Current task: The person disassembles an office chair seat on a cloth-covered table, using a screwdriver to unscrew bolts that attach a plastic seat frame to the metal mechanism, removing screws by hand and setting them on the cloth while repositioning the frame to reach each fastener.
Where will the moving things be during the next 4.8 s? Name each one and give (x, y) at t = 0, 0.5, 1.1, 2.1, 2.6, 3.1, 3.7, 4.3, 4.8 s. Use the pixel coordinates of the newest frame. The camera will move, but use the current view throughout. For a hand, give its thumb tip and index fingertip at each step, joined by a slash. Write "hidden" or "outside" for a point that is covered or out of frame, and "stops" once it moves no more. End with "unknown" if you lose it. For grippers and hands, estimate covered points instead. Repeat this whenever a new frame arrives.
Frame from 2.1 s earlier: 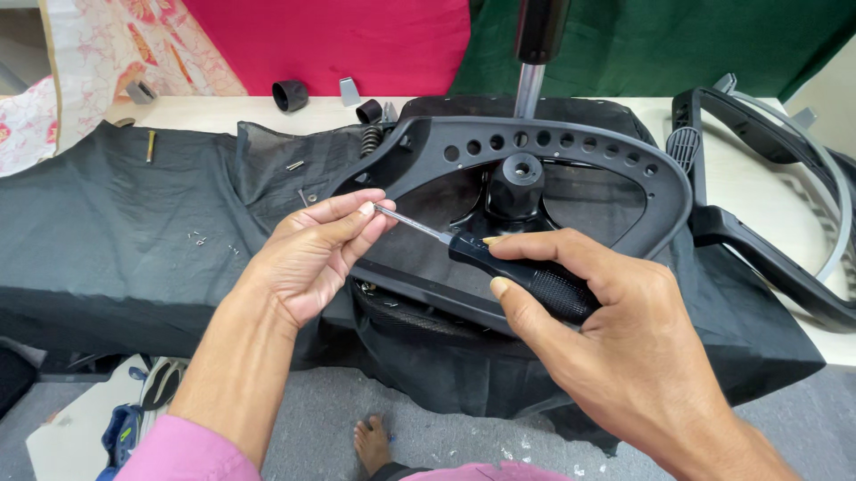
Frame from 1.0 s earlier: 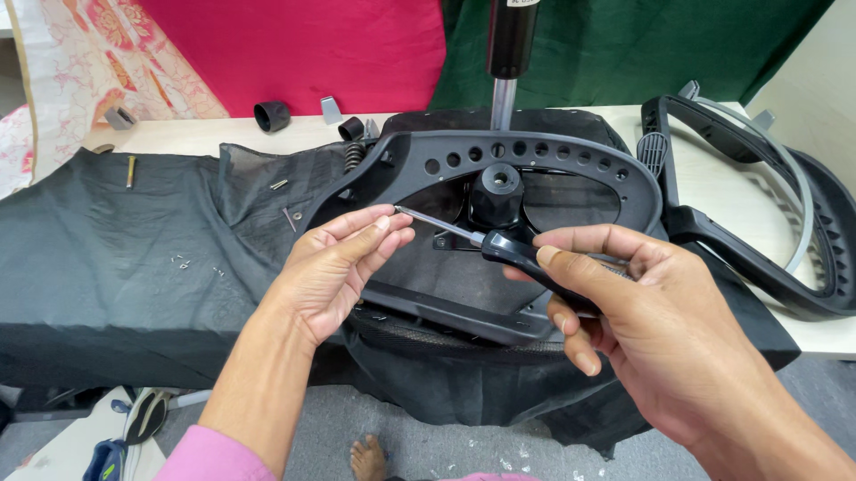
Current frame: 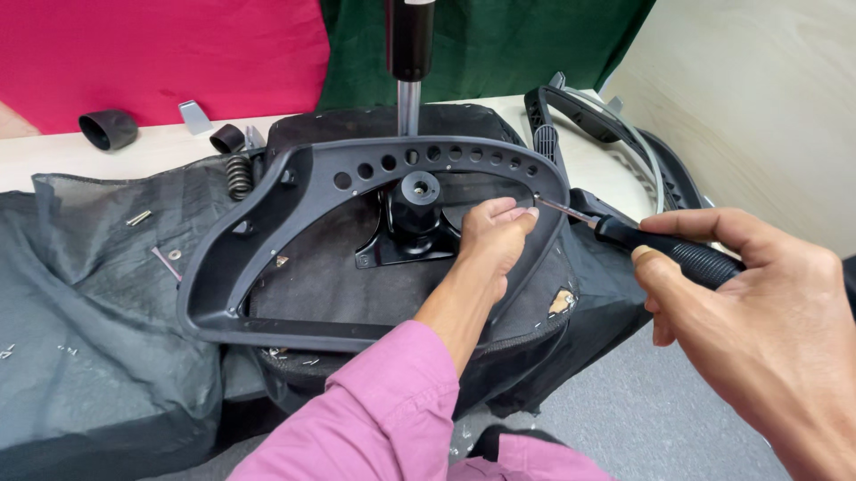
black-handled screwdriver: (637, 239) (627, 221) (616, 220) (591, 213) (584, 211) (585, 194) (573, 194) (579, 174) (579, 175)
black plastic frame with a row of holes: (379, 240) (387, 220) (393, 215) (366, 229) (349, 227) (340, 227) stops
small screw: (536, 198) (538, 194) (537, 194) (528, 191) (525, 188) (521, 186) (517, 185) stops
left hand: (536, 216)/(516, 201) (539, 206)/(533, 197) (541, 205)/(535, 198) (536, 202)/(529, 193) (535, 199)/(529, 193) (530, 197)/(524, 193) stops
right hand: (647, 260)/(655, 239) (637, 240)/(648, 222) (625, 238)/(638, 220) (596, 237)/(603, 189) (567, 228)/(596, 187) (585, 211)/(605, 182) (594, 194)/(614, 201) (560, 164)/(623, 138) (554, 180)/(598, 141)

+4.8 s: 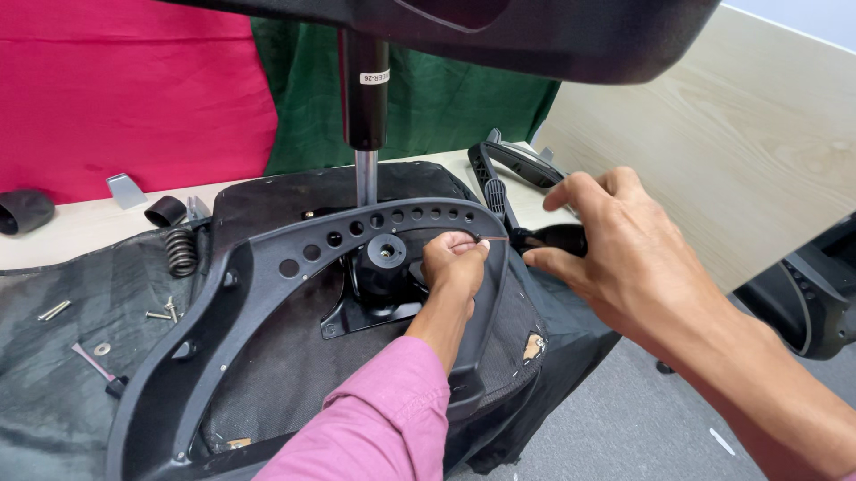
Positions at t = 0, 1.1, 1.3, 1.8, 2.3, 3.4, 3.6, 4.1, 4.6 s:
black-handled screwdriver: (540, 238) (530, 238) (528, 244) (511, 241) (520, 231) (520, 239) (539, 234) (519, 241) (548, 239)
right hand: (520, 245)/(552, 206) (530, 254)/(557, 231) (515, 263)/(557, 271) (504, 254)/(516, 253) (522, 251)/(508, 231) (519, 241)/(525, 258) (528, 221)/(501, 235) (544, 258)/(525, 240) (536, 217)/(502, 234)

